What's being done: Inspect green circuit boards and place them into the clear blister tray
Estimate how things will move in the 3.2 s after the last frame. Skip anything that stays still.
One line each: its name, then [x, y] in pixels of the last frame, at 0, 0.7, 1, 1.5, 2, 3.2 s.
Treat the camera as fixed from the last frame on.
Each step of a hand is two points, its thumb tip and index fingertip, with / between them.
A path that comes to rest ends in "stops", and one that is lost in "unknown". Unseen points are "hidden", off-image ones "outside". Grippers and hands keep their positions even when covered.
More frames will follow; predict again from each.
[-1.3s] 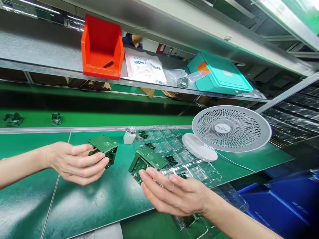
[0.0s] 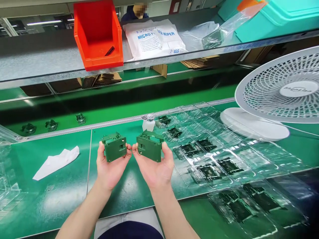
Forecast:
green circuit board assembly: [115, 147] [118, 159] [118, 164] [103, 151] [122, 167] [268, 159]
green circuit board assembly: [150, 146] [153, 163] [160, 164] [170, 158] [144, 169] [289, 170]
left hand: [101, 139]/[116, 139] [118, 176]/[110, 151] [112, 181]/[112, 148] [90, 149]/[113, 146] [122, 172]/[116, 157] [111, 161]/[109, 153]
right hand: [162, 141]/[149, 139] [151, 174]/[167, 153] [168, 179]/[168, 153] [188, 157]/[168, 149] [143, 171]/[142, 155] [264, 160]/[277, 158]

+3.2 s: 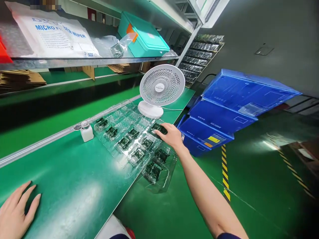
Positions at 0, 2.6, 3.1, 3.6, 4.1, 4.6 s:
green circuit board assembly: [156, 127] hidden hidden [166, 135] hidden hidden
green circuit board assembly: [162, 130] hidden hidden [183, 147] hidden hidden
green circuit board assembly: hidden outside outside [37, 229] [19, 238] [21, 230]
green circuit board assembly: hidden outside outside outside [34, 232] [31, 210]
left hand: [40, 197]/[36, 186] [45, 173]/[48, 166] [49, 178]/[53, 172] [46, 216]/[34, 196] [18, 225]/[27, 209] [18, 223]/[31, 212]
right hand: [155, 128]/[159, 124] outside unknown

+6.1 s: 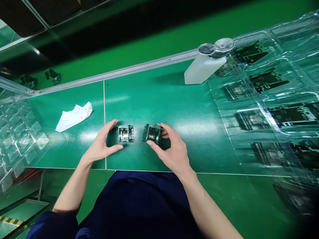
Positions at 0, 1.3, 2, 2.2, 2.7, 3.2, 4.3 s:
green circuit board assembly: [126, 133] [129, 148] [130, 156] [130, 155] [131, 165] [121, 142] [115, 122]
green circuit board assembly: [152, 133] [148, 149] [153, 159] [153, 159] [153, 170] [180, 158] [183, 121]
left hand: [123, 143]/[119, 118] [130, 162]/[126, 135] [127, 168]/[127, 141] [128, 168]/[127, 141] [131, 182]/[128, 147] [116, 148]/[125, 165] [98, 114]/[117, 113]
right hand: [148, 138]/[157, 124] [144, 159]/[151, 133] [151, 168]/[159, 144] [152, 168]/[160, 143] [151, 180]/[159, 153] [180, 174]/[172, 181] [213, 113]/[188, 114]

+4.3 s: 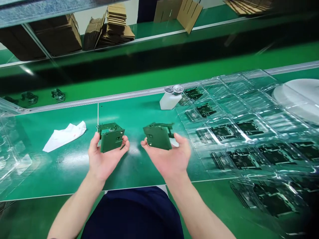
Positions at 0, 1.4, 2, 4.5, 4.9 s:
green circuit board assembly: [111, 137] [212, 131] outside hidden hidden
green circuit board assembly: [159, 136] [212, 160] outside hidden hidden
left hand: [100, 130]/[112, 130] [131, 135]/[128, 125] [131, 134]/[130, 124] unknown
right hand: [173, 130]/[161, 131] [213, 141]/[185, 132] outside [30, 98]/[39, 92] unknown

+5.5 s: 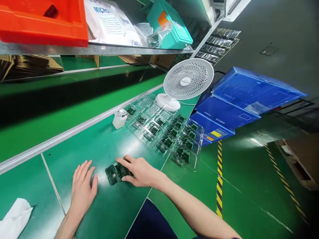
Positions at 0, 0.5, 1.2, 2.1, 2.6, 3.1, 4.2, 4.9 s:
green circuit board assembly: [114, 174] [93, 184] [93, 184] [93, 184] [93, 184] [93, 184] [93, 184] [97, 181]
green circuit board assembly: [125, 170] [116, 178] [116, 171] [116, 171] [116, 171] [116, 171] [116, 171] [112, 169]
left hand: [95, 173]/[95, 167] [86, 180]/[79, 170] [80, 153]/[73, 148] unknown
right hand: [121, 180]/[116, 158] [127, 188]/[120, 160] [108, 135]/[107, 137] [112, 131]/[113, 136] [153, 115]/[140, 127] [113, 125]/[113, 137] [130, 177]/[124, 151] [119, 174]/[115, 158]

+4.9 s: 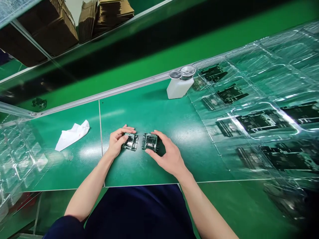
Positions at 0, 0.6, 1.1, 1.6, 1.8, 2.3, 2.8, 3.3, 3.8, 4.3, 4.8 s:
green circuit board assembly: [130, 141] [131, 141] [132, 143] [132, 143] [130, 141] [127, 148] [126, 152] [137, 160] [137, 164] [135, 163] [140, 163]
green circuit board assembly: [150, 141] [150, 142] [154, 154] [161, 143] [145, 141] [144, 149] [144, 160] [160, 163] [159, 165] [158, 165] [161, 165]
left hand: [129, 134]/[132, 133] [129, 134]/[131, 134] [144, 156]/[149, 137] [122, 150]/[116, 129] [128, 148]/[124, 129] [129, 157]/[124, 136] [126, 162]/[124, 139] [137, 169]/[139, 143] [135, 174]/[136, 149] [136, 174]/[132, 147] [141, 174]/[137, 147]
right hand: [147, 147]/[151, 131] [147, 148]/[151, 130] [153, 163]/[159, 143] [158, 149]/[165, 133] [143, 148]/[147, 131] [138, 155]/[143, 134] [139, 165]/[138, 144] [151, 171]/[158, 145] [151, 176]/[161, 149] [153, 177]/[160, 151] [156, 173]/[161, 148]

